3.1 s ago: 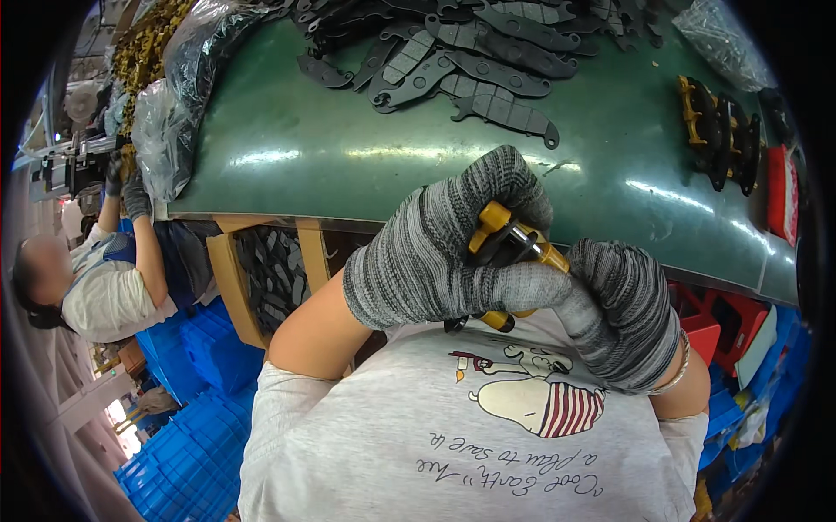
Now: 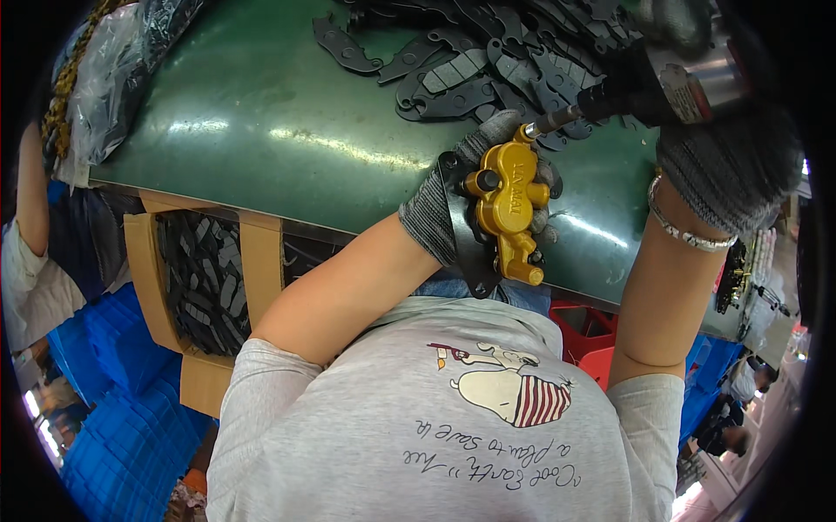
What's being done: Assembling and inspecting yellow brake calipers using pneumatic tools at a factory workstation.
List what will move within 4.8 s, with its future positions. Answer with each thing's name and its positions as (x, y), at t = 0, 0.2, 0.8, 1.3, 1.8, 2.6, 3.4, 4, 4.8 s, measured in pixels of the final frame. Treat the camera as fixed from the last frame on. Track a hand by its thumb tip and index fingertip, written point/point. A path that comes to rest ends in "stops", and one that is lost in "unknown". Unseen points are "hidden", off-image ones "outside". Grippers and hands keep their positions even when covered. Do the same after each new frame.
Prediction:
yellow brake caliper with black bracket: (509, 202) (513, 201) (511, 204) (507, 205) (502, 204) (488, 193) (611, 197) (656, 189) (674, 178)
silver pneumatic screwdriver: hidden (678, 101) (674, 80) (661, 89) (647, 101) (614, 75) hidden hidden hidden
left hand: (499, 147)/(544, 128) (496, 127)/(544, 136) (505, 124)/(543, 157) (510, 129)/(547, 158) (479, 159)/(551, 151) (499, 125)/(536, 159) (619, 143)/(620, 157) (629, 220)/(654, 159) (552, 226)/(569, 180)

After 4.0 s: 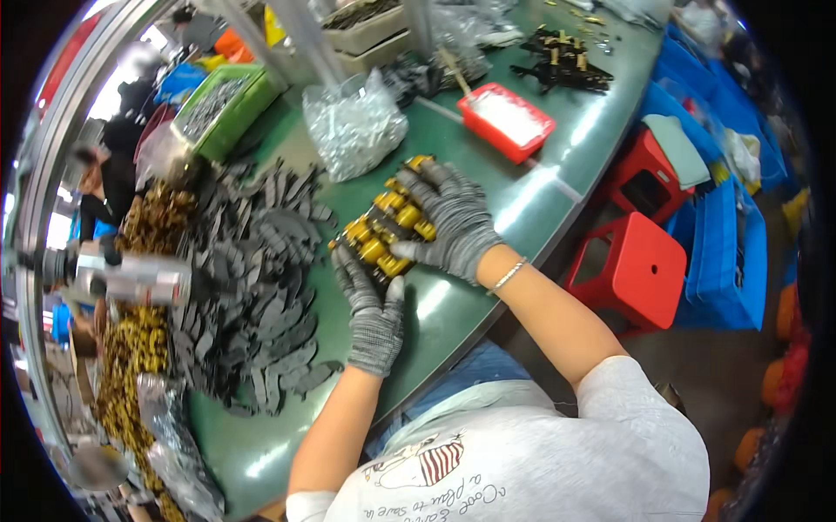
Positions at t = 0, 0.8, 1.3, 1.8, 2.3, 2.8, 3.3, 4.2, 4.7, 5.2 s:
yellow brake caliper with black bracket: (370, 248) (378, 199) stops
yellow brake caliper body: hidden hidden hidden hidden hidden hidden (169, 396) (353, 371) stops
black mounting bracket: hidden (545, 72) (534, 79) (521, 87) (504, 98) (515, 105) (552, 108) (343, 311) (372, 329) (367, 335)
left hand: (401, 278)/(343, 243) (336, 393)/(316, 365) (308, 391)/(288, 373) (153, 327)/(143, 323) (158, 327)/(146, 334) (145, 353)/(139, 354) (163, 414)/(152, 411) (346, 386)/(346, 371) (372, 391)/(347, 367) (375, 391)/(346, 370)
right hand: (406, 236)/(404, 180) (542, 73)/(547, 66) (558, 62)/(550, 57) (555, 80)/(546, 79) (521, 99)/(522, 106) (530, 104)/(529, 106) (554, 97)/(544, 94) (368, 322)/(362, 312) (396, 344)/(390, 335) (390, 345)/(385, 332)

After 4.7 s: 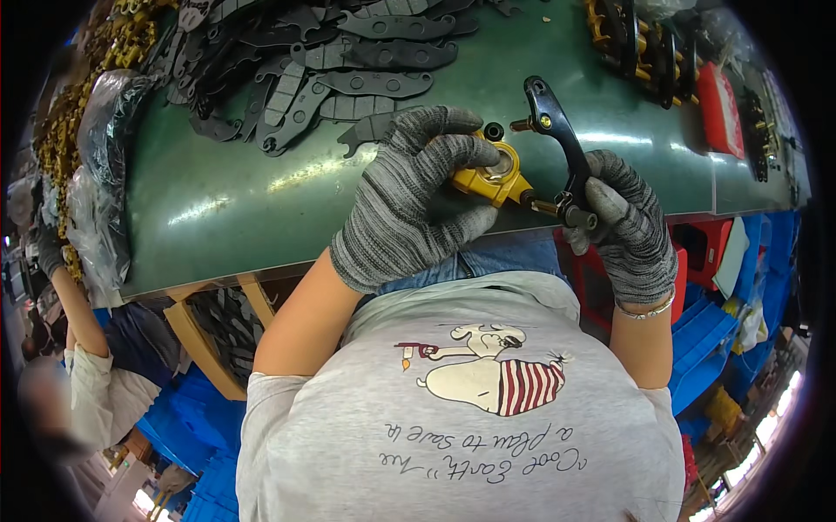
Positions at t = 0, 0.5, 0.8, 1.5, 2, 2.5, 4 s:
yellow brake caliper body: (489, 172) (492, 174) (493, 167) (500, 180) (501, 184) (485, 175) (512, 126)
black mounting bracket: (564, 144) (543, 143) (533, 145) (536, 151) (538, 154) (502, 145) (500, 156)
left hand: (485, 215)/(498, 160) (486, 218)/(484, 163) (485, 208)/(479, 153) (493, 127)/(488, 118) (497, 131)/(485, 114) (479, 154)/(469, 102) (489, 133)/(510, 116)
right hand: (597, 190)/(575, 169) (577, 181)/(565, 159) (568, 174)/(562, 155) (554, 176)/(537, 180) (560, 171)/(530, 186) (546, 177)/(537, 145) (467, 60)/(464, 42)

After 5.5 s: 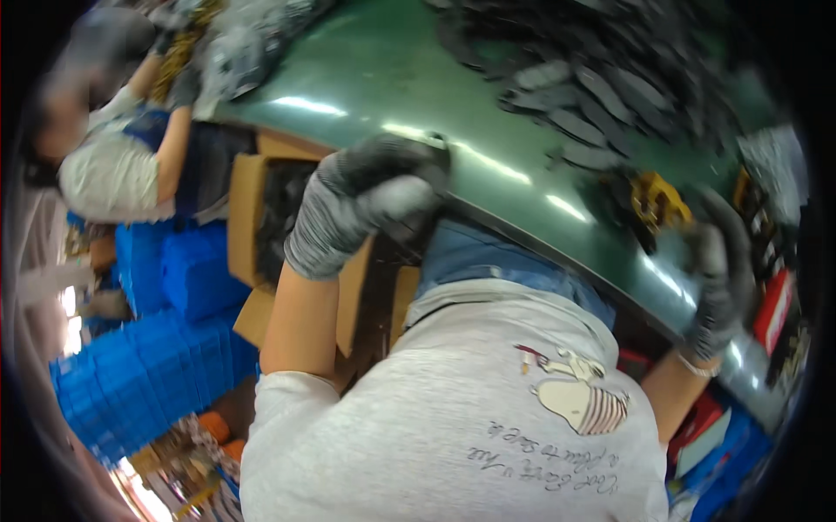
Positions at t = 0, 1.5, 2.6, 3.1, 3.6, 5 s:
black mounting bracket: (627, 215) (636, 230) (639, 251) stops
dark grey brake pad: (425, 163) (643, 215) (633, 231) (637, 239) (642, 232) (651, 227)
left hand: (426, 199)/(430, 165) (635, 229)/(649, 169) (642, 261)/(660, 193) (639, 269)/(661, 196) (636, 255)/(657, 193) (642, 239)/(652, 195)
right hand: (693, 244)/(710, 198) (675, 233)/(684, 228) (663, 246)/(671, 226) (673, 257)/(657, 261) (671, 248)/(659, 254) (654, 245)/(667, 225)

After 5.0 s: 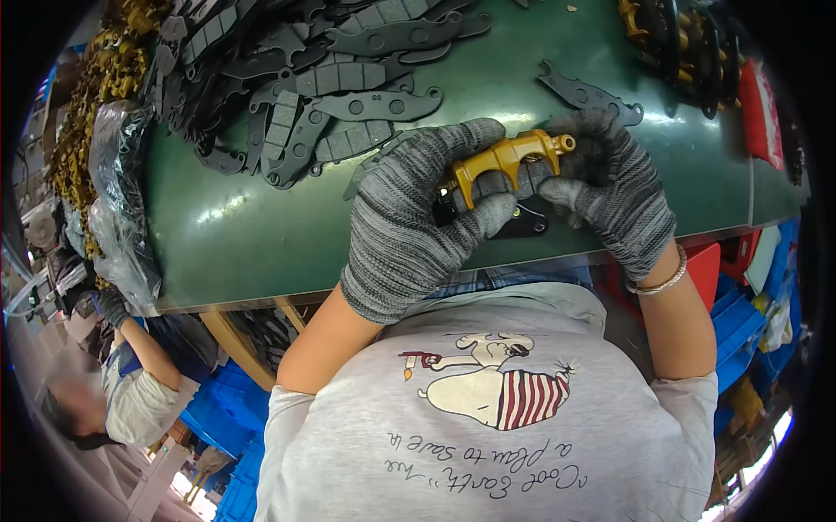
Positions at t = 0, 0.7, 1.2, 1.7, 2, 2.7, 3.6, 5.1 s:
yellow brake caliper body: (507, 162) (505, 181) (493, 187) (493, 187) (503, 159) (517, 148) (523, 152) (383, 280)
black mounting bracket: (515, 226) (486, 226) (479, 232) (472, 238) (491, 225) (523, 215) hidden (335, 304)
dark grey brake pad: (509, 183) (501, 200) (498, 196) (494, 192) (496, 173) hidden hidden hidden
dark grey brake pad: (588, 97) (624, 123) (491, 258) (515, 196) (513, 194) (515, 180) hidden hidden
left hand: (507, 205)/(487, 138) (478, 255)/(437, 134) (451, 271)/(420, 225) (468, 246)/(423, 152) (486, 221)/(448, 137) (521, 213)/(488, 122) (517, 202)/(492, 128) (304, 209)/(413, 165)
right hand: (539, 184)/(548, 135) (616, 140)/(629, 109) (538, 265)/(560, 203) (576, 186)/(577, 163) (575, 186)/(574, 174) (551, 184)/(559, 142) (713, 58)/(715, 35) (577, 191)/(592, 83)

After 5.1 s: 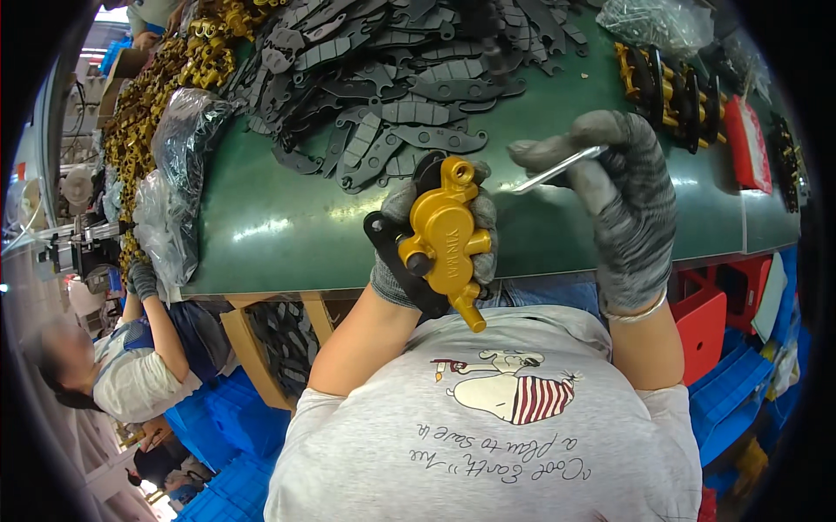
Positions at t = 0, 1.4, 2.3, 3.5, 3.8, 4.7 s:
yellow brake caliper body: (445, 238) (492, 229) (489, 235) (480, 242) (481, 242) (500, 237)
dark grey brake pad: hidden (466, 231) (456, 247) (454, 243) (456, 242) (483, 219)
silver metal pin: (559, 168) (523, 212) (508, 227) (485, 243) (482, 244) (509, 227)
left hand: (390, 186)/(471, 170) (492, 262)/(482, 191) (480, 278)/(470, 220) (439, 251)/(455, 193) (438, 249)/(459, 202) (488, 233)/(496, 185)
right hand: (573, 171)/(580, 113) (532, 224)/(541, 198) (518, 241)/(526, 206) (503, 276)/(521, 246) (499, 269)/(514, 251) (510, 255)/(532, 243)

